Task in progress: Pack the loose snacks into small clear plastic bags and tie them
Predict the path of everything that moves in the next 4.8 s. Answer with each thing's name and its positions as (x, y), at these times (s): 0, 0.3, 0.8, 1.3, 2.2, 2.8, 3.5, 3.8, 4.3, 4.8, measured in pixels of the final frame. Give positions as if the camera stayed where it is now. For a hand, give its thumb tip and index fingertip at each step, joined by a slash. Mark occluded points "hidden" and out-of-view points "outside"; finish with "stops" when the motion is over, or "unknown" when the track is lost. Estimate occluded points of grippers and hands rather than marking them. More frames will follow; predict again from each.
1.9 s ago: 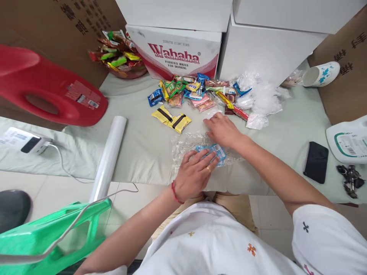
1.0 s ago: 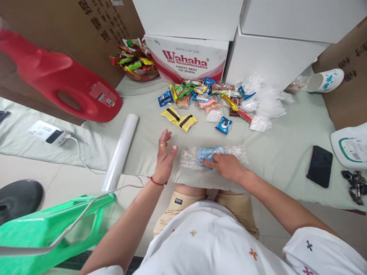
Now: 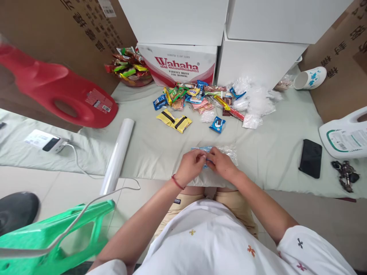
clear plastic wrap sheet: (215, 156) (215, 157) (210, 156) (208, 152) (208, 153) (207, 154) (204, 153) (206, 153) (203, 153) (206, 158)
left hand: (200, 157)/(203, 158) (204, 161)/(208, 156) (206, 160)/(211, 156) (204, 163)/(203, 151) (211, 166)/(216, 151) (200, 158)/(203, 141) (199, 152)/(201, 138) (195, 152)/(198, 139) (206, 154)/(205, 149) (204, 157)/(203, 153)
right hand: (207, 161)/(201, 153) (225, 144)/(226, 140) (220, 148)/(221, 154) (195, 163)/(200, 148) (209, 173)/(204, 170) (204, 163)/(204, 148) (209, 162)/(196, 155) (213, 160)/(203, 153) (213, 153)/(215, 145) (212, 158)/(212, 164)

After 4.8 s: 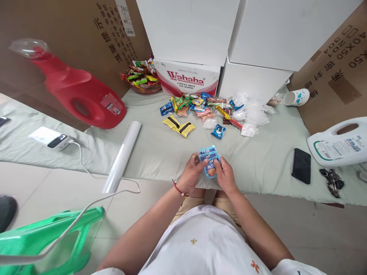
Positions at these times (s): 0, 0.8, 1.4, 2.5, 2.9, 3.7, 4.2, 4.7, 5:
light blue snack packets: (209, 160) (290, 114) (286, 82) stops
clear plastic wrap sheet: (209, 160) (289, 121) (281, 91) (281, 91) (281, 91) (281, 91) (281, 91) hidden hidden
pink translucent bowl: (145, 85) (145, 85) (145, 85) (144, 96) (176, 102) (254, 115) (292, 122) (291, 109) (290, 102)
bunch of assorted snack packets: (140, 74) (140, 74) (140, 74) (139, 90) (169, 98) (192, 105) (202, 108) stops
clear plastic wrap sheet: (248, 130) (248, 130) (248, 130) (248, 130) (248, 130) (248, 130) (248, 130) (248, 130) (241, 128)
left hand: (208, 158)/(206, 155) (188, 152)/(187, 148) (189, 152)/(186, 148) (154, 106)/(155, 108) (181, 120)/(179, 123) unknown
right hand: (215, 160)/(214, 166) (295, 108)/(294, 119) (231, 142)/(225, 138) (228, 145)/(222, 141) (229, 144)/(222, 141) (264, 122)/(261, 110) (302, 144)/(303, 146) unknown

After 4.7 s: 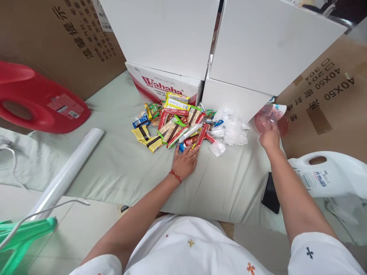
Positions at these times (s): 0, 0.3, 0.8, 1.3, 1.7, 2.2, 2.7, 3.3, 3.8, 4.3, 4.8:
pink translucent bowl: (269, 133) (271, 125) stops
clear plastic wrap sheet: (217, 148) (217, 148) (208, 169) (210, 185) (203, 174) (205, 172) (200, 165) (198, 164) (206, 179) (203, 189) (206, 187)
left hand: (196, 158)/(203, 152) (196, 160)/(201, 157) (205, 174)/(205, 161) (198, 160)/(206, 169) (201, 161)/(206, 166) (201, 160)/(200, 164) (196, 155)/(197, 159) (188, 153)/(189, 156) (187, 170)/(188, 171) (182, 173)/(181, 173) (169, 165)/(177, 174)

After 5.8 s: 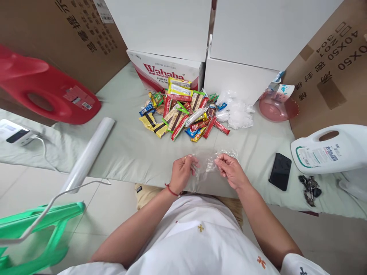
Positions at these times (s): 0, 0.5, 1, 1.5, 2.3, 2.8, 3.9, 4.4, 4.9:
clear plastic wrap sheet: (209, 165) (206, 173) (224, 177) (214, 172) (206, 170) (206, 170) (206, 170) (207, 169) (215, 174)
red and yellow snack bars: (198, 129) (198, 129) (198, 129) (198, 129) (198, 129) (199, 136) (205, 164) (203, 164) (212, 166)
long red snack stick packet: (179, 128) (179, 128) (179, 128) (179, 128) (179, 128) (179, 132) (182, 143) stops
left hand: (191, 154)/(197, 164) (166, 176)/(169, 169) (203, 166)/(206, 155) (187, 159)/(189, 148) (188, 160)/(189, 149) (188, 160)/(189, 149) (183, 150)/(184, 145) (209, 145)/(207, 143) (207, 162)/(208, 162)
right hand: (215, 159)/(219, 165) (232, 182)/(234, 189) (254, 191)/(253, 191) (243, 159)/(241, 161) (205, 123)/(203, 123) (202, 131)/(201, 132) (206, 173)/(204, 160) (209, 173)/(204, 159) (223, 155)/(218, 145)

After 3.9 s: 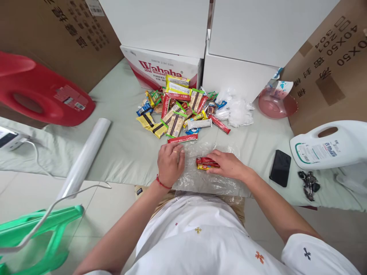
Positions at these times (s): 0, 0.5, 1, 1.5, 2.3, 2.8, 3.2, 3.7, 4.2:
clear plastic wrap sheet: (209, 173) (209, 169) (218, 174) (213, 175) (215, 175) (209, 169) (210, 165) (212, 165) (223, 164)
red and yellow snack bars: (206, 163) (204, 163) (214, 165) (211, 165) (212, 165) (210, 165) (210, 165) (206, 166) (214, 165)
left hand: (184, 150)/(185, 144) (210, 143)/(207, 142) (208, 161)/(210, 161) (202, 188)/(200, 187) (203, 178)/(212, 175) (201, 183)/(202, 171) (188, 161)/(188, 155) (190, 160)/(186, 161) (209, 168)/(212, 164)
right hand: (208, 172)/(205, 159) (211, 172)/(205, 158) (224, 153)/(219, 143) (231, 187)/(226, 179) (229, 166)/(225, 167) (221, 155)/(220, 158) (230, 154)/(228, 151) (202, 169)/(199, 161) (231, 156)/(231, 149)

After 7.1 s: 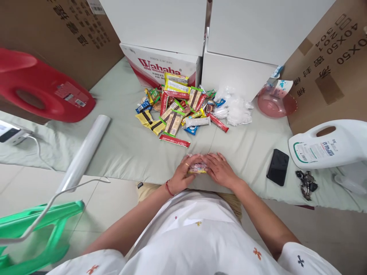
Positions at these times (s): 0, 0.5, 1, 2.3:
left hand: (195, 172)/(201, 157) (194, 160)/(194, 163) (199, 174)/(205, 166) (202, 167)/(205, 160)

